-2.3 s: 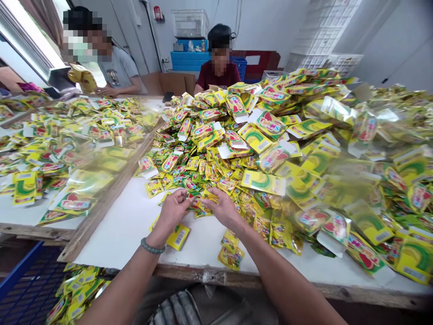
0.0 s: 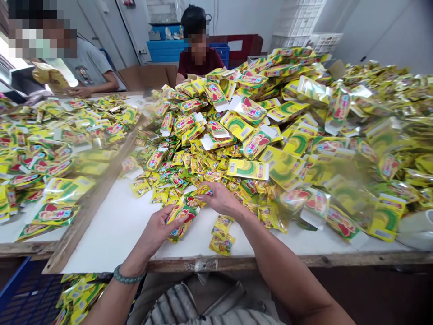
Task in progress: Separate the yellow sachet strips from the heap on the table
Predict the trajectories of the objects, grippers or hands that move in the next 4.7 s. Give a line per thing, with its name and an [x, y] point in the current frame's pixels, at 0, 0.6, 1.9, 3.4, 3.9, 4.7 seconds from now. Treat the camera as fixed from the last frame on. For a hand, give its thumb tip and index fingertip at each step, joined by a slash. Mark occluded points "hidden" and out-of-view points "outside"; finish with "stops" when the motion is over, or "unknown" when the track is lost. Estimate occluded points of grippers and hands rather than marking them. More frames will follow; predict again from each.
yellow sachet strip: hidden hidden hidden [173, 203] [190, 199] [192, 199]
left hand: [189, 216]/[189, 210] [192, 216]/[193, 214] [194, 210]/[196, 207] [116, 177]/[114, 180] [175, 180]/[166, 184] [188, 198]/[187, 198]
right hand: [197, 196]/[194, 193] [206, 199]/[201, 198] [195, 195]/[197, 192] [193, 212]/[184, 205] [190, 200]/[191, 204] [192, 195]/[199, 196]

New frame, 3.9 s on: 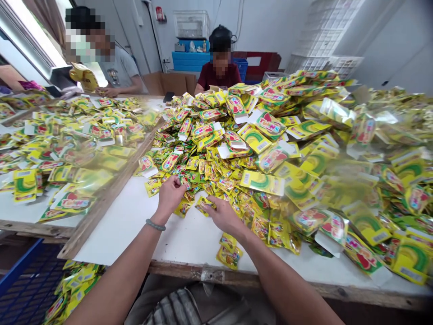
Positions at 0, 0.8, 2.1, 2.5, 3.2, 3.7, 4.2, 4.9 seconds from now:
yellow watermelon-print carton: [262, 182] [262, 182] [233, 182] [216, 208] [212, 205] [208, 205] [206, 208] [207, 202]
yellow sachet strip: [202, 204] [204, 205] [271, 175] [231, 190] [225, 190] [224, 191] [223, 197] hidden
left hand: [189, 184]/[181, 186] [202, 203]/[199, 203] [235, 191]/[236, 182] [217, 207]/[219, 199] [218, 208]/[216, 198] [216, 206]/[214, 197] [214, 213]/[215, 204] [215, 206]/[213, 196]
right hand: [202, 205]/[202, 209] [205, 200]/[211, 202] [271, 172]/[270, 171] [230, 189]/[235, 194] [224, 189]/[225, 185] [223, 197]/[226, 187] [221, 203]/[229, 198] [221, 194]/[221, 196]

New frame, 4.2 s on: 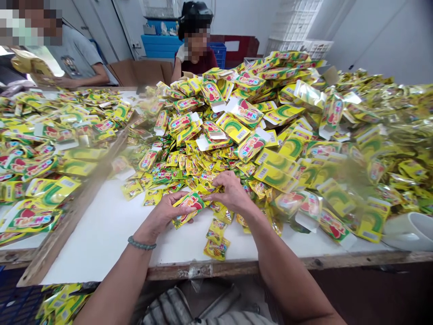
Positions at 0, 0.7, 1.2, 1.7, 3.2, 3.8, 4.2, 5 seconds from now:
yellow watermelon-print carton: [187, 206] [188, 199] [187, 202] [16, 164] hidden hidden hidden hidden
yellow watermelon-print carton: [214, 131] [214, 131] [214, 131] [214, 131] [214, 131] [214, 131] [214, 131] [189, 180]
yellow sachet strip: hidden hidden hidden [208, 192] [192, 191] [196, 194] [219, 174] [204, 193]
left hand: [196, 209]/[197, 199] [197, 202]/[195, 191] [195, 206]/[199, 196] [65, 160]/[4, 156] [187, 189]/[184, 187] [197, 195]/[193, 187] [209, 159]/[207, 149] [182, 180]/[183, 173]
right hand: [204, 197]/[212, 191] [203, 188]/[203, 190] [186, 201]/[194, 211] [219, 183]/[220, 168] [200, 187]/[197, 185] [200, 188]/[201, 177] [213, 175]/[213, 170] [197, 197]/[192, 191]

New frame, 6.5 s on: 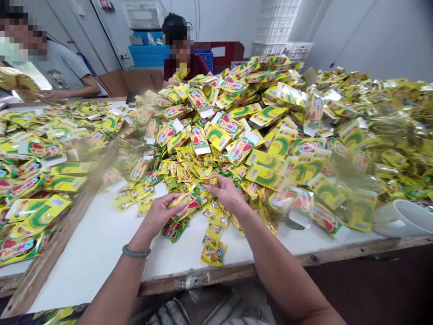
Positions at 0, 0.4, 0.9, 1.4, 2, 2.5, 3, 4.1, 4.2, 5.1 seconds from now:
yellow sachet strip: [207, 183] [208, 183] [207, 183] [208, 182] [203, 186] [204, 187] [201, 190] hidden hidden hidden
left hand: [187, 203]/[188, 197] [187, 203]/[187, 197] [185, 202]/[185, 196] [185, 201]/[186, 196] [184, 202]/[185, 195] [184, 202]/[184, 195] [190, 209]/[190, 193] [186, 202]/[186, 187] stops
right hand: [203, 185]/[202, 182] [203, 182]/[204, 180] [205, 181]/[208, 177] [207, 179]/[211, 175] [203, 184]/[207, 186] [203, 192]/[207, 192] [200, 194]/[201, 195] [197, 188]/[198, 190] [196, 188]/[197, 188] [194, 190]/[196, 186]

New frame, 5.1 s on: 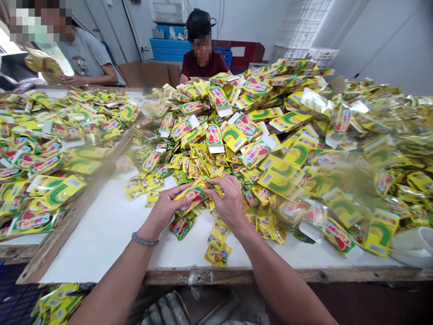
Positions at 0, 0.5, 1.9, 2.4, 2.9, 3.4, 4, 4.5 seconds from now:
yellow watermelon-print carton: [191, 197] [188, 200] [195, 196] [143, 189] hidden hidden hidden hidden
yellow sachet strip: hidden hidden hidden [184, 200] [184, 200] [177, 189] [185, 193] [196, 191]
green sachet strip: [183, 225] [183, 225] [183, 225] [183, 225] [179, 232] [188, 210] [197, 217] [197, 217]
left hand: [195, 197]/[194, 184] [192, 197]/[193, 187] [197, 195]/[198, 189] [147, 182]/[143, 181] [145, 184]/[139, 185] [170, 183]/[166, 187] [182, 188]/[181, 185] [196, 196]/[197, 189]
right hand: [204, 188]/[207, 184] [205, 189]/[204, 189] [194, 199]/[197, 182] [191, 207]/[189, 202] [181, 232]/[181, 225] [193, 202]/[195, 208] [191, 197]/[195, 190] [196, 195]/[198, 189]

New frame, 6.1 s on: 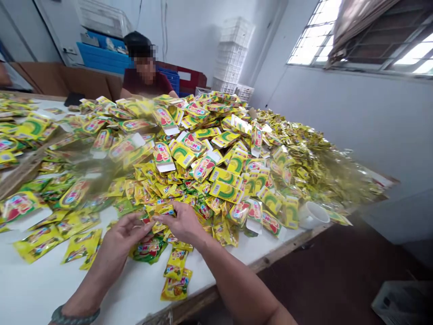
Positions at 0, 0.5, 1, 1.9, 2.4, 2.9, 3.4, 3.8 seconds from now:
yellow watermelon-print carton: [223, 190] [220, 190] [204, 190] [139, 232] [135, 238] [132, 246] [135, 241] [135, 238]
yellow sachet strip: [154, 215] hidden hidden [158, 206] [155, 207] [158, 213] [156, 215] [152, 210]
left hand: [151, 224]/[143, 217] [154, 225]/[153, 229] [147, 220]/[153, 227] [144, 223]/[142, 220] [145, 224]/[145, 218] [147, 233]/[148, 228] [151, 230]/[151, 222] [145, 227]/[147, 218]

